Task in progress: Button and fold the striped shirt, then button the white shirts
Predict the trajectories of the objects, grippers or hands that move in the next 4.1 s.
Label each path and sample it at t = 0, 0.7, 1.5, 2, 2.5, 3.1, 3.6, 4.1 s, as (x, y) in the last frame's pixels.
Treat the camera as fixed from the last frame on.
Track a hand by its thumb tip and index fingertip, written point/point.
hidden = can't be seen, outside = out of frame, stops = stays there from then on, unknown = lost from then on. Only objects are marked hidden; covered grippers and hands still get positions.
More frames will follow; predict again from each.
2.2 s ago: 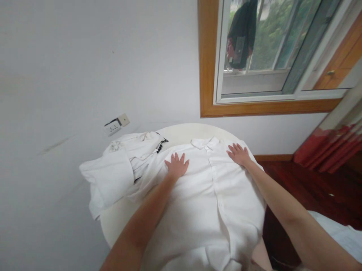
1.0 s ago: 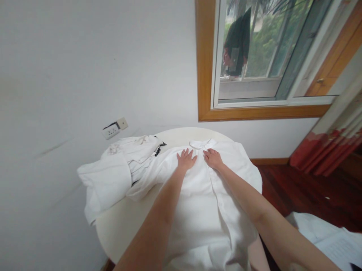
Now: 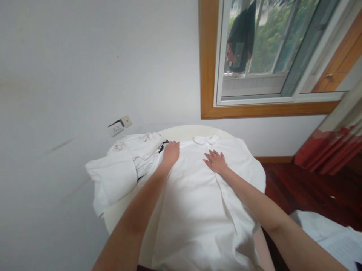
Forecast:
left hand: (179, 149)/(180, 146) (161, 168)/(163, 164) (171, 149)/(171, 146) (199, 163)/(199, 164) unknown
right hand: (205, 160)/(206, 154) (206, 160)/(206, 154) (205, 160)/(206, 154) (206, 160)/(206, 155) (208, 160)/(207, 156) (215, 148)/(212, 150) (200, 164)/(207, 167) (231, 160)/(229, 157)

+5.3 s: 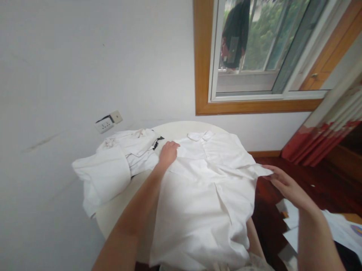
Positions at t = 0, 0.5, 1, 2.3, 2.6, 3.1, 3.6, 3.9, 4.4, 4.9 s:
left hand: (174, 149)/(179, 146) (176, 143)/(176, 144) (167, 140)/(168, 139) (184, 157)/(185, 152) (188, 159)/(186, 151) (177, 149)/(173, 144) (197, 159)/(196, 149) (199, 164)/(198, 155) (194, 162)/(195, 155) (192, 159)/(192, 152)
right hand: (267, 177)/(262, 167) (272, 168)/(269, 166) (254, 171)/(257, 175) (235, 164)/(233, 158) (207, 169)/(207, 159) (219, 171)/(218, 160) (218, 171)/(217, 160) (217, 169)/(216, 159) (200, 163)/(198, 156) (198, 165)/(197, 156)

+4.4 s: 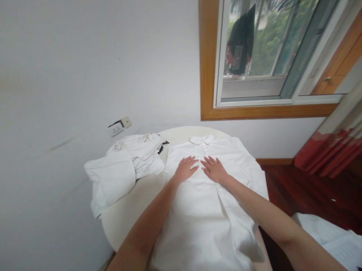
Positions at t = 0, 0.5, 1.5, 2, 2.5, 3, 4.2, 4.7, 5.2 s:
plain white collared shirt: (207, 198) (206, 196) (206, 196) (205, 199) (204, 202) (197, 202) (202, 200) (201, 197) (204, 197)
left hand: (198, 167)/(199, 160) (196, 164)/(196, 157) (179, 153)/(176, 147) (171, 156)/(168, 155) (168, 151)/(168, 149) (166, 152)/(169, 142) (190, 164)/(187, 157) stops

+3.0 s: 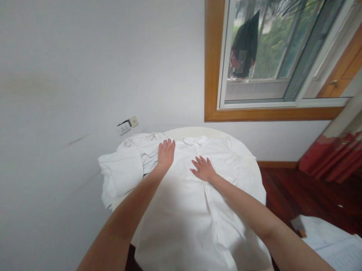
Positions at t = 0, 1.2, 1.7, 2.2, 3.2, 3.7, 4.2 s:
left hand: (171, 149)/(175, 141) (194, 163)/(191, 156) stops
right hand: (191, 169)/(193, 161) (203, 172)/(203, 163) (207, 163)/(205, 157) (242, 148)/(247, 150) (216, 154)/(217, 157) (244, 149)/(247, 152) (243, 136)/(242, 136)

